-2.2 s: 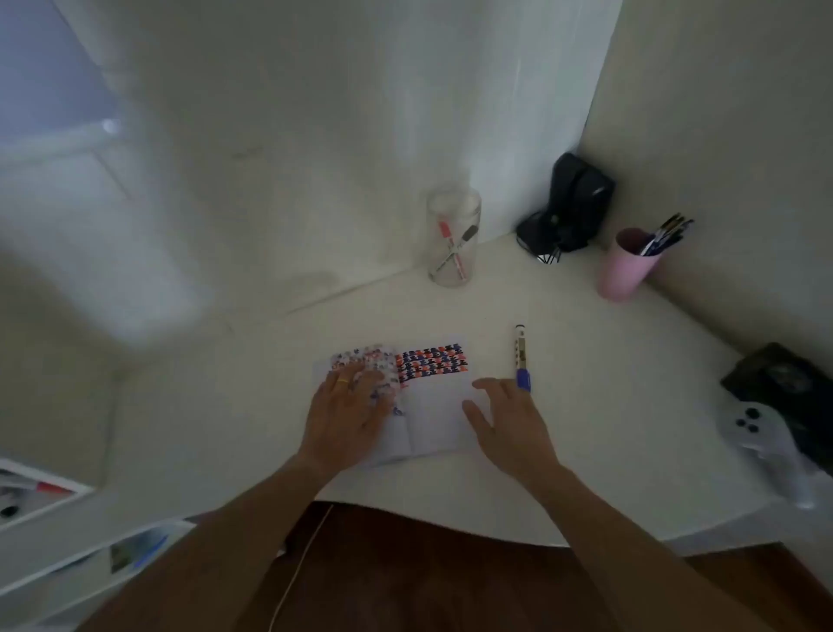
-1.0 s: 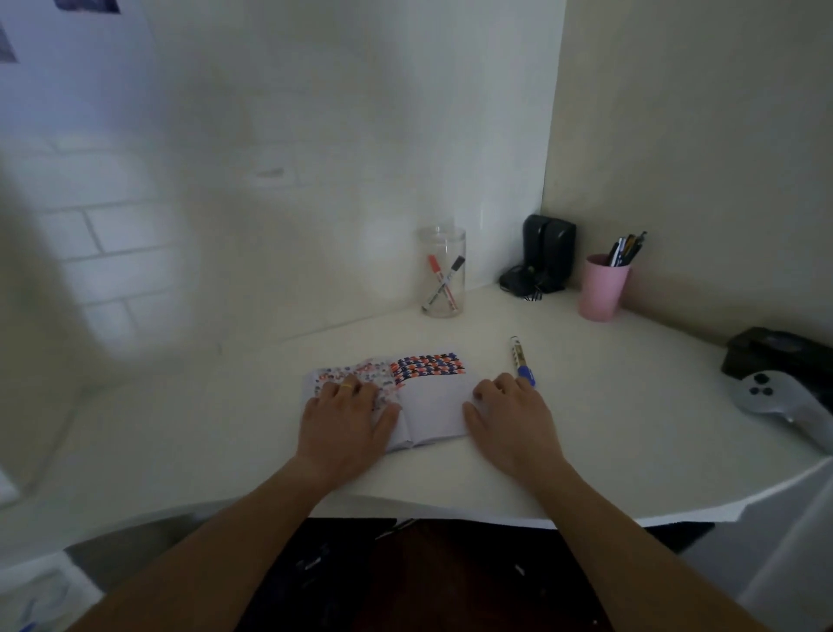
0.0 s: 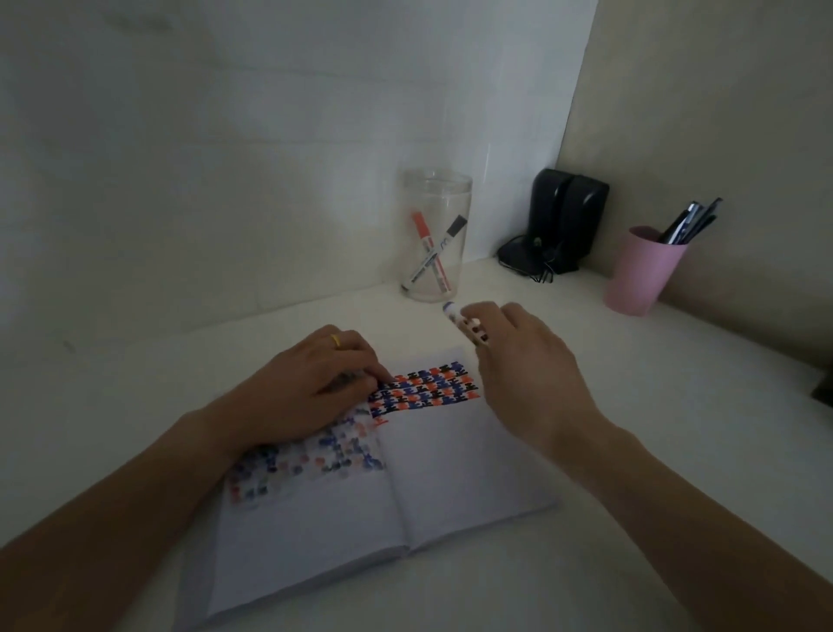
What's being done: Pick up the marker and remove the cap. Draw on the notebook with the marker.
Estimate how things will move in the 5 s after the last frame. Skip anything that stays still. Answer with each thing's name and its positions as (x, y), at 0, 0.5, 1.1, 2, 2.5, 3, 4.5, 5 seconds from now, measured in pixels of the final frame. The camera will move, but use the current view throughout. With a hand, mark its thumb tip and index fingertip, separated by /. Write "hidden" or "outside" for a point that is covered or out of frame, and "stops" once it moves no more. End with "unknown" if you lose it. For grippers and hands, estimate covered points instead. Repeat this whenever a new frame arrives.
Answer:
white marker with blue end: (469, 326) (429, 342) (446, 335) (507, 307) (465, 363) (455, 374) stops
blue marker cap: (456, 390) (389, 382) (382, 353) (367, 380) (363, 385) stops
left hand: (375, 375)/(392, 377) (377, 354)/(387, 365) (399, 358)/(398, 348) (380, 383)/(385, 378) (370, 396)/(388, 376) stops
right hand: (490, 348)/(468, 301) (415, 341)/(406, 335) (419, 327)/(404, 352) (479, 301)/(464, 319) (414, 380)/(418, 384) (408, 388)/(414, 392) (411, 392)/(412, 393) (415, 395)/(416, 393)

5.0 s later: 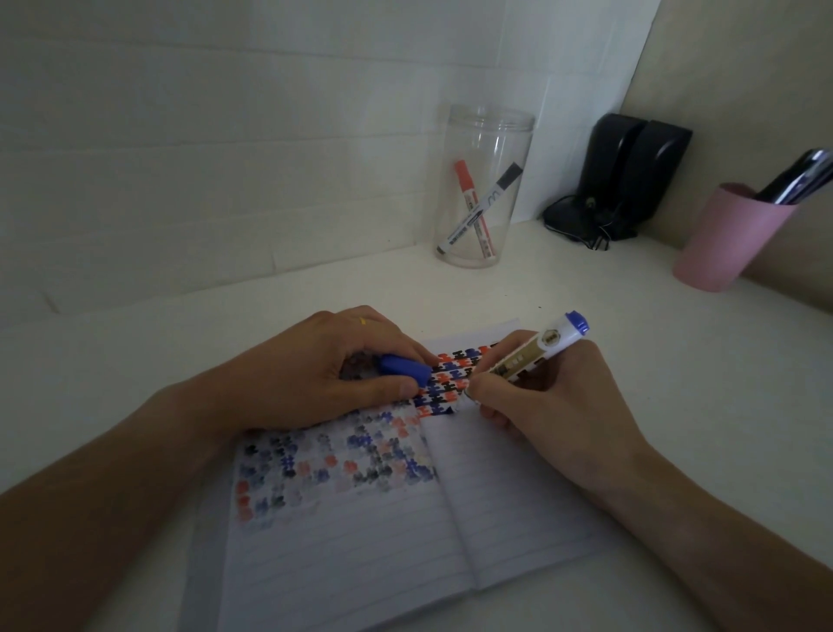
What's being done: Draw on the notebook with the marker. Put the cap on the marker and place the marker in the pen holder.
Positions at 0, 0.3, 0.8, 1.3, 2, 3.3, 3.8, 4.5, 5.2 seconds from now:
white marker with blue end: (525, 357) (567, 311) (535, 314) (512, 317) (501, 334) (500, 205) (501, 43) (476, 208) (476, 208)
blue marker cap: (405, 370) (406, 368) (383, 309) (389, 304) (415, 336) (530, 136) outside (482, 167) (482, 167)
left hand: (414, 383)/(437, 361) (416, 380)/(436, 356) (392, 314)/(414, 285) (387, 319)/(393, 283) (414, 343)/(421, 310) (395, 314)/(415, 280) (389, 321)/(414, 297) (390, 326)/(414, 300) (415, 366)/(428, 351)
right hand: (473, 382)/(472, 379) (516, 315)/(513, 307) (535, 302)/(512, 295) (528, 311)/(500, 298) (521, 322)/(483, 319) (510, 183)/(538, 101) (550, 3)/outside (517, 103)/(503, 104) (502, 367)/(501, 356)

